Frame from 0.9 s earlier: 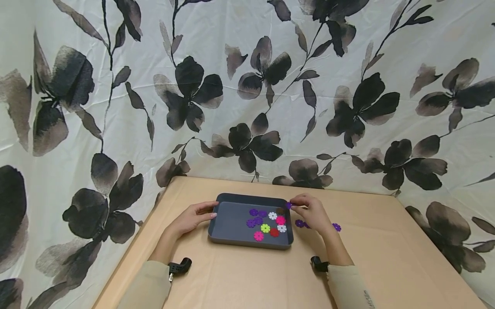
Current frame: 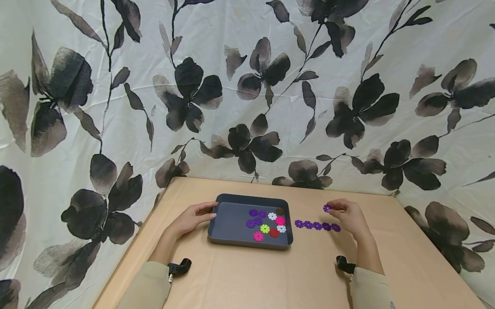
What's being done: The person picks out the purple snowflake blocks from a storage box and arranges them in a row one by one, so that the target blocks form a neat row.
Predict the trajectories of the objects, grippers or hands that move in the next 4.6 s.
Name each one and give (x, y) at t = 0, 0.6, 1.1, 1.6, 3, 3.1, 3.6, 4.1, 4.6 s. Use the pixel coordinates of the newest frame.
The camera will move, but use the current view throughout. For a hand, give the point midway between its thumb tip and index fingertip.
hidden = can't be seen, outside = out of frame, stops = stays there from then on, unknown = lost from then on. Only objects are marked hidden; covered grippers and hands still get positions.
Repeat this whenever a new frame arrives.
purple snowflake block: (326, 209) (337, 219) (345, 228) stops
right hand: (329, 208) (340, 220) (347, 229) (349, 228) (275, 211) (270, 213) (261, 214) stops

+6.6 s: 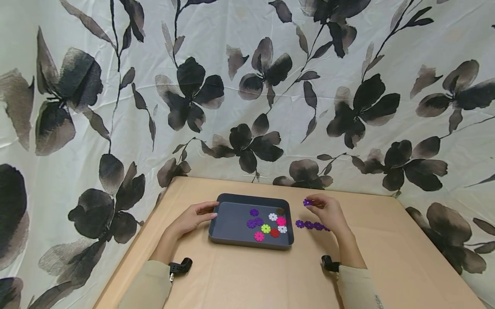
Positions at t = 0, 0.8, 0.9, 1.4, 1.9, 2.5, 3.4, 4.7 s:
purple snowflake block: (307, 203) (339, 206) (343, 208) (349, 217) (355, 225) (355, 229) stops
right hand: (306, 204) (340, 206) (344, 207) (351, 218) (356, 226) (360, 221) (294, 201) (248, 224)

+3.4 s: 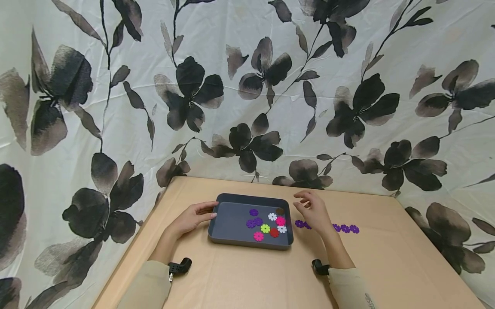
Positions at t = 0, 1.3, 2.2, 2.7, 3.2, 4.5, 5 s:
purple snowflake block: (251, 224) (251, 224) (249, 226) (250, 226) (249, 226) (299, 206) (327, 205)
right hand: (293, 200) (247, 224) (246, 229) (246, 229) (245, 231) (299, 207) (327, 206)

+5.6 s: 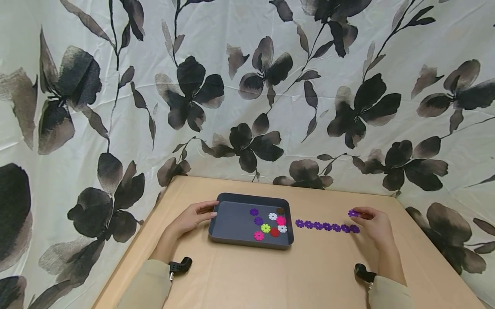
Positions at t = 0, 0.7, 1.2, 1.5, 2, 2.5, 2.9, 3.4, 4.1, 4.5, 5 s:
purple snowflake block: (353, 214) (364, 225) (365, 228) stops
right hand: (353, 214) (365, 227) (367, 230) (367, 230) (362, 221) (321, 204) (291, 202) (265, 206) (254, 217) (255, 221) (256, 223)

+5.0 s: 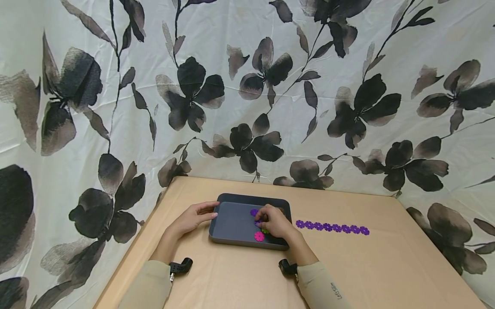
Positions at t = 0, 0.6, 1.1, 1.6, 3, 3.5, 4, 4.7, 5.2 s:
purple snowflake block: (258, 223) (258, 223) (274, 210) (308, 209) (365, 217) (372, 223) (374, 227) stops
right hand: (255, 225) (255, 224) (272, 212) (307, 210) (367, 218) (374, 225) (376, 230) stops

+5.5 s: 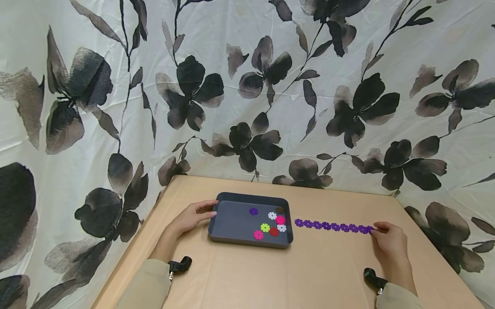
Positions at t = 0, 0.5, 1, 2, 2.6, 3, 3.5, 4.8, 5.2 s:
purple snowflake block: (254, 211) (254, 211) (254, 211) (254, 211) (253, 211) (252, 213) (253, 213) (290, 201) (316, 198)
right hand: (375, 228) (339, 203) (297, 196) (252, 206) (249, 212) (249, 215) (250, 218) (288, 201) (316, 198)

